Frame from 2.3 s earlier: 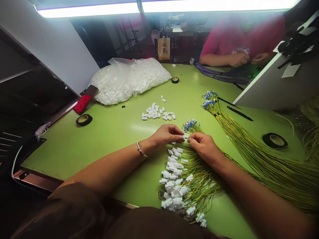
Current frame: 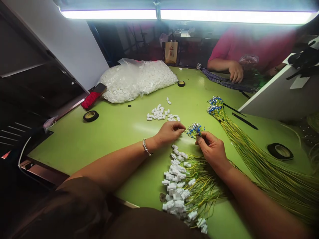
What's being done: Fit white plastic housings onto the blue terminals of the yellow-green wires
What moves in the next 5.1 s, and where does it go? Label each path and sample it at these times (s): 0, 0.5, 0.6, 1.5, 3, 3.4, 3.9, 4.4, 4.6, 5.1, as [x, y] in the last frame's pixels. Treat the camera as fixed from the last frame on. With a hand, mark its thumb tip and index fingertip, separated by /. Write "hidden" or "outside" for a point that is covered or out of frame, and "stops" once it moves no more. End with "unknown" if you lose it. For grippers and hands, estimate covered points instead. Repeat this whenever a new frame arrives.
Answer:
white plastic housing: hidden hidden [175, 118] [187, 133] [190, 140] [176, 142] [176, 142] hidden hidden hidden
white plastic housing: hidden hidden hidden hidden hidden hidden [178, 122] [187, 137] [187, 137] [190, 140]
left hand: [184, 130]/[185, 130] [171, 116]/[175, 115] [174, 121]/[177, 122] [189, 134]/[190, 131] [192, 146]/[190, 145] [173, 121]/[173, 120] [178, 126]/[179, 125] [189, 135]/[190, 135] [189, 135]/[188, 137] [193, 138]/[188, 140]
right hand: [197, 138]/[195, 137] [196, 138]/[196, 134] [196, 139]/[196, 138] [194, 142]/[192, 142] [193, 142]/[195, 145] [195, 136]/[196, 135] [195, 139]/[195, 141] [195, 142]/[199, 147] [195, 142]/[199, 147] [193, 145]/[195, 146]

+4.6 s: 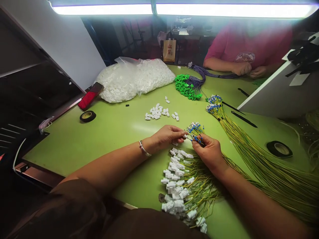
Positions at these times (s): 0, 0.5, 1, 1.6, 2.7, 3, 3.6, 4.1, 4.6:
white plastic housing: [186, 136] [190, 139] [189, 140] [190, 144] [191, 137] hidden hidden hidden hidden
white plastic housing: hidden hidden hidden hidden hidden hidden [160, 121] [185, 138] [186, 138]
left hand: [188, 134]/[187, 137] [193, 137]/[187, 140] [193, 138]/[188, 140] [192, 142]/[188, 145] [191, 139]/[191, 139] [166, 122]/[167, 120] [159, 124]/[159, 124] [188, 142]/[184, 138] [190, 141]/[186, 139]
right hand: [194, 142]/[199, 147] [193, 144]/[194, 146] [192, 144]/[194, 145] [192, 142]/[193, 143] [193, 141]/[193, 142] [194, 141]/[194, 144] [196, 141]/[199, 146] [196, 144]/[198, 148] [196, 144]/[201, 150]

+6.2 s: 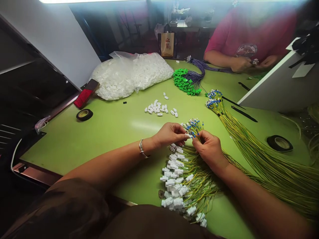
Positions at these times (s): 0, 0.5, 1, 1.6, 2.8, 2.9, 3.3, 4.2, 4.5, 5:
white plastic housing: hidden hidden hidden hidden [180, 126] [181, 123] [185, 133] stops
left hand: [192, 138]/[186, 136] [191, 138]/[185, 138] [191, 135]/[185, 136] [193, 139]/[184, 138] [182, 126]/[182, 126] [181, 125]/[181, 124] [186, 135]/[185, 133] [187, 132]/[185, 132] [184, 131]/[183, 129] [186, 133]/[182, 132]
right hand: [194, 139]/[196, 142] [192, 141]/[195, 144] [193, 137]/[197, 141] [191, 140]/[193, 144] [194, 136]/[195, 138] [195, 136]/[195, 138] [197, 137]/[197, 138] [195, 135]/[194, 135] [195, 136]/[195, 137] [196, 135]/[197, 138]

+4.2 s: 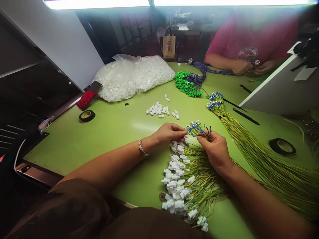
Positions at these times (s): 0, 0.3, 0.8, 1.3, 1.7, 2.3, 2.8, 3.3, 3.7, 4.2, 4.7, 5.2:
white plastic housing: [187, 135] [187, 134] [188, 136] [189, 136] [191, 139] [188, 149] [187, 146] hidden hidden hidden hidden hidden
white plastic housing: hidden hidden hidden hidden hidden hidden hidden [184, 133] [186, 136] [191, 137] [191, 140] [191, 137]
left hand: [189, 134]/[187, 134] [186, 133]/[185, 131] [188, 135]/[183, 134] [189, 134]/[184, 134] [191, 139]/[186, 137] [189, 155]/[187, 152] [163, 117]/[166, 118] [186, 131]/[183, 132] [188, 134]/[186, 134] [191, 140]/[188, 138] [193, 143]/[189, 140] [191, 139]/[189, 136]
right hand: [197, 137]/[196, 137] [197, 138]/[197, 139] [198, 137]/[199, 140] [195, 141]/[197, 143] [194, 143]/[195, 143] [197, 135]/[197, 138] [195, 136]/[197, 136] [195, 138]/[196, 140] [194, 139]/[196, 144] [193, 140]/[196, 144] [193, 142]/[195, 146] [192, 139]/[196, 143]

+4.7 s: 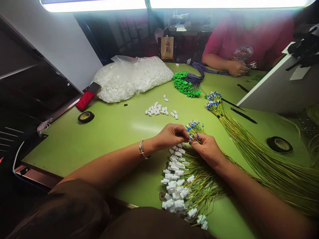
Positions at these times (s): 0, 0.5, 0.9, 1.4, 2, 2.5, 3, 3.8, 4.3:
white plastic housing: [189, 139] [190, 137] [189, 139] [181, 143] [181, 143] [181, 143] [181, 143] hidden hidden
white plastic housing: hidden hidden hidden hidden hidden [157, 117] [180, 123] [187, 134] [189, 135]
left hand: [191, 142]/[188, 139] [189, 138]/[187, 135] [190, 140]/[187, 138] [171, 136]/[177, 136] [153, 111]/[155, 110] [156, 117]/[159, 117] [181, 126]/[182, 122] [188, 135]/[186, 132] [190, 137]/[187, 133]
right hand: [191, 141]/[194, 145] [190, 139]/[194, 143] [190, 140]/[193, 143] [195, 134]/[197, 133] [194, 137]/[195, 139] [193, 138]/[193, 140] [195, 139]/[195, 141] stops

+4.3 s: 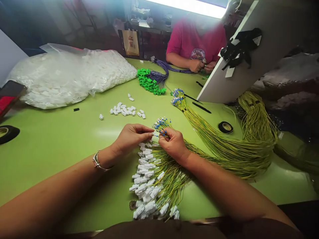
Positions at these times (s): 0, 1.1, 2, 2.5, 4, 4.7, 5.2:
white plastic housing: [156, 134] [154, 146] [148, 141] hidden hidden hidden hidden
white plastic housing: [101, 117] [101, 117] [142, 123] [149, 136] [150, 145] hidden hidden
white plastic housing: hidden hidden hidden hidden hidden [142, 119] [145, 127]
left hand: [155, 135]/[154, 132] [153, 148]/[155, 146] [142, 126]/[143, 124] [150, 133]/[151, 137] [150, 145]/[148, 146] [139, 122]/[143, 122] [146, 129]/[148, 125]

